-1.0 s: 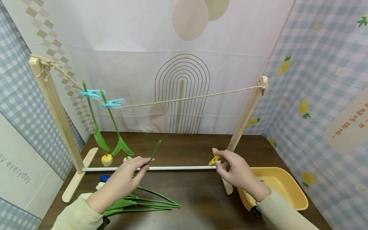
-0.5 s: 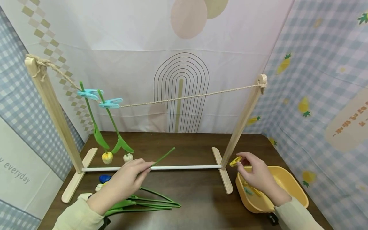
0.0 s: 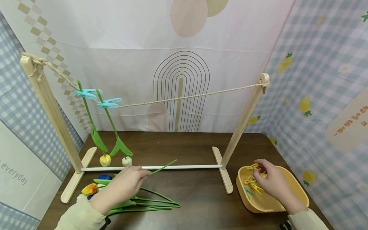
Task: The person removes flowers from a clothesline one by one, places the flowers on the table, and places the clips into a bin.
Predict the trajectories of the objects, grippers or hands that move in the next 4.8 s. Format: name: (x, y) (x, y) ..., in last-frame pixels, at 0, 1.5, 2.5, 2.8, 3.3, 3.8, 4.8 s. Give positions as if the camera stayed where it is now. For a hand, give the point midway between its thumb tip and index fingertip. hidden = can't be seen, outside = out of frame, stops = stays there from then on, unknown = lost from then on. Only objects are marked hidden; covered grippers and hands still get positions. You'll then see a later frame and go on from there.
orange-yellow tulip: (132, 177) (130, 193) (126, 197) stops
yellow clothespin: (252, 167) (250, 180) hidden hidden hidden hidden hidden
white tulip: (115, 131) (115, 131) (115, 131) (115, 131) (115, 131) (117, 135) (113, 138)
light blue clothespin: (109, 103) (109, 103) (109, 103) (109, 103) (109, 103) (108, 106) (105, 112)
left hand: (151, 176) (148, 194) (126, 150) (121, 140) (122, 131) (121, 133) (118, 137)
right hand: (254, 166) (249, 174) (182, 147) (156, 124) (122, 100) (117, 103) (117, 110)

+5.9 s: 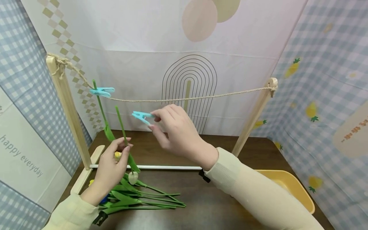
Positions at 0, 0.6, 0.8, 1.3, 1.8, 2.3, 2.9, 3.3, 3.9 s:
white tulip: (127, 146) (129, 151) (130, 151) (131, 155) (132, 159) (133, 163) (132, 170) (133, 175) (130, 191)
light blue clothespin: (142, 117) (165, 135) (174, 141) (195, 151) (213, 156) (229, 158) (247, 168) (262, 174) (264, 184)
left hand: (131, 143) (135, 146) (136, 146) (139, 149) (141, 156) (142, 160) (142, 169) (146, 175) (145, 189)
right hand: (153, 121) (172, 138) (181, 144) (200, 154) (218, 159) (232, 160) (251, 170) (263, 176) (266, 186)

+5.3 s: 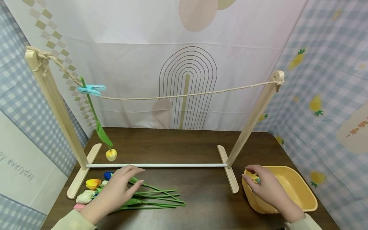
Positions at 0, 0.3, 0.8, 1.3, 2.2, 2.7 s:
left hand: (146, 176) (140, 172) (113, 157) (108, 144) (104, 126) unknown
right hand: (244, 173) (229, 168) (195, 151) (129, 105) (101, 90) unknown

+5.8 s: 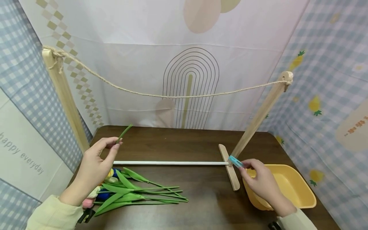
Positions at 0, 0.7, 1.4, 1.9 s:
pale yellow tulip: (107, 151) (115, 155) (115, 175) hidden
light blue clothespin: (236, 162) (266, 171) (266, 180) hidden
left hand: (121, 144) (131, 149) (136, 171) unknown
right hand: (242, 167) (270, 176) (272, 182) unknown

